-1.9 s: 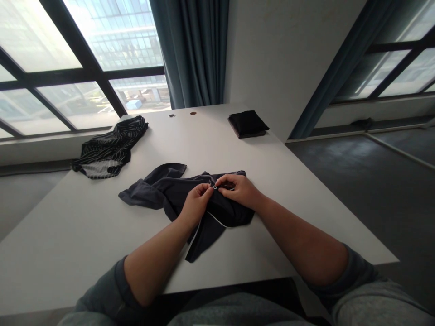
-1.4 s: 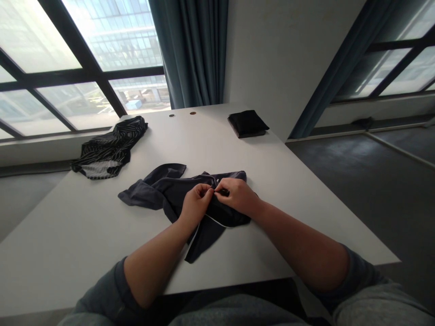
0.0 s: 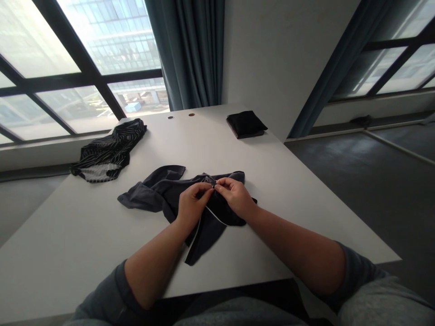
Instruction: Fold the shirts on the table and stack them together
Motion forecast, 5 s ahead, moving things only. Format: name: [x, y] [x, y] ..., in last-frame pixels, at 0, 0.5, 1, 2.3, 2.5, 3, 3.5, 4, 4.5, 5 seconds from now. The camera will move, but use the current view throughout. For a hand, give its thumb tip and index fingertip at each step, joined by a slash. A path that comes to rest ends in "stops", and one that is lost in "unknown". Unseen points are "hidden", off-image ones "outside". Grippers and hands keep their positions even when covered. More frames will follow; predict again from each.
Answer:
right hand: [214, 186]/[214, 187] [214, 187]/[215, 190] [215, 188]/[215, 191] [218, 187]/[214, 181] [216, 186]/[215, 184] [217, 189]/[213, 189] [216, 193]/[215, 195] [216, 192]/[215, 194] [215, 193]/[220, 196] [215, 191]/[216, 193]

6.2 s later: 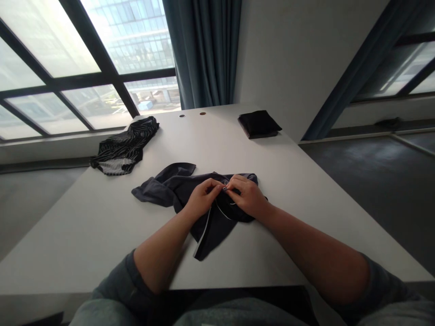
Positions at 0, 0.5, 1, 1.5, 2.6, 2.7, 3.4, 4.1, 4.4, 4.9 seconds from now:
left hand: [224, 187]/[223, 189] [225, 195]/[222, 195] [223, 189]/[221, 194] [224, 191]/[221, 190] [222, 190]/[222, 192] [222, 189]/[221, 192] [219, 191]/[224, 190] stops

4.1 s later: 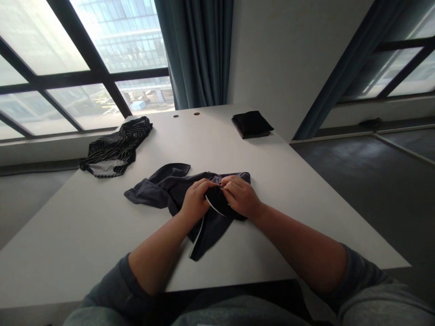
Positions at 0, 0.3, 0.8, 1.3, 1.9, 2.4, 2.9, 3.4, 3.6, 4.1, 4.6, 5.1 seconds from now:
dark navy polo shirt with white trim: [179, 192] [179, 193] [179, 193] [173, 193] [177, 192] [178, 192] [177, 192] [178, 193] [179, 193] [188, 199] [186, 194] [185, 193]
left hand: [212, 192]/[218, 189] [212, 192]/[218, 188] [212, 193]/[219, 189] [210, 190]/[213, 188] [211, 185]/[215, 180] [218, 188]/[214, 187] [213, 186]/[215, 181] [211, 189]/[215, 190] [213, 189]/[217, 186] [206, 188]/[207, 179] [222, 194]/[221, 191] [216, 189]/[211, 192]
right hand: [223, 189]/[223, 196] [222, 188]/[225, 196] [225, 189]/[219, 192] [226, 193]/[214, 191] [227, 190]/[214, 186] [227, 194]/[215, 194] [220, 195]/[217, 189] [224, 189]/[216, 190] [228, 183]/[222, 187] [242, 171]/[239, 168] [236, 174]/[237, 181] [238, 180]/[234, 183]

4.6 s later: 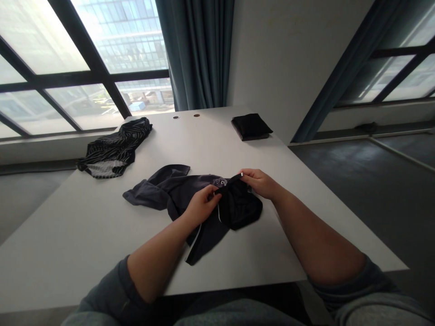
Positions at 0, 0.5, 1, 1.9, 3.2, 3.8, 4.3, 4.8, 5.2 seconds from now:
dark navy polo shirt with white trim: [186, 196] [185, 194] [192, 201] [187, 193] [192, 200] [195, 214] [200, 224] [207, 220] [199, 223]
left hand: [222, 195]/[221, 193] [217, 190]/[212, 193] [205, 181]/[201, 181] [215, 210]/[232, 211] [202, 193]/[204, 182] [187, 206]/[187, 206] [206, 187]/[200, 188] [219, 170]/[221, 170] [202, 157]/[208, 148]
right hand: [236, 176]/[237, 183] [239, 182]/[234, 185] [240, 188]/[239, 187] [248, 173]/[244, 171] [262, 161]/[258, 159] [240, 196]/[242, 194] [253, 185]/[255, 182] [249, 187]/[249, 187] [254, 164]/[258, 162]

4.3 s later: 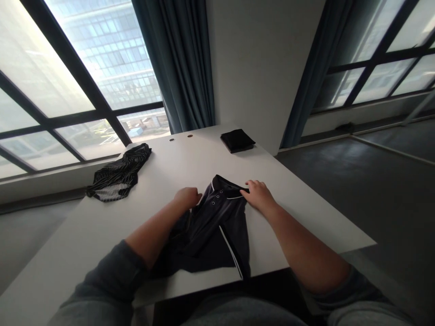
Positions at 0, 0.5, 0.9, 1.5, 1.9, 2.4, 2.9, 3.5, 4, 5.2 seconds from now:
dark navy polo shirt with white trim: [200, 232] [204, 226] [196, 224] [195, 165] [161, 142] [209, 160] [191, 204] [191, 217] [188, 219] [185, 213]
left hand: [203, 197]/[197, 199] [212, 180]/[214, 180] [193, 171]/[198, 163] [119, 59]/[124, 67] outside/[41, 12] unknown
right hand: [243, 191]/[245, 188] [240, 193]/[240, 193] [236, 172]/[239, 169] [222, 55]/[223, 54] outside unknown

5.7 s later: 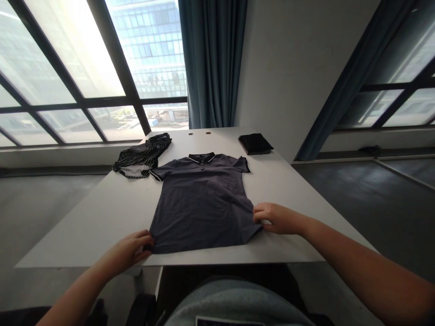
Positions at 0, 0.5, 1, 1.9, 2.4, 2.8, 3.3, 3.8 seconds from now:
dark navy polo shirt with white trim: [200, 201] [204, 206] [205, 207] [206, 209] [206, 210] [209, 203] stops
left hand: [149, 251]/[152, 250] [144, 255]/[143, 259] [175, 200]/[176, 197] [162, 183]/[161, 179] [181, 172]/[180, 170] [201, 162]/[196, 159] [201, 160]/[197, 156] [183, 162]/[180, 160]
right hand: [263, 223]/[258, 229] [274, 238]/[268, 246] [247, 182]/[244, 175] [245, 175]/[244, 176] [237, 167]/[235, 165] [210, 163]/[212, 158] [210, 159]/[212, 155] [234, 162]/[235, 160]

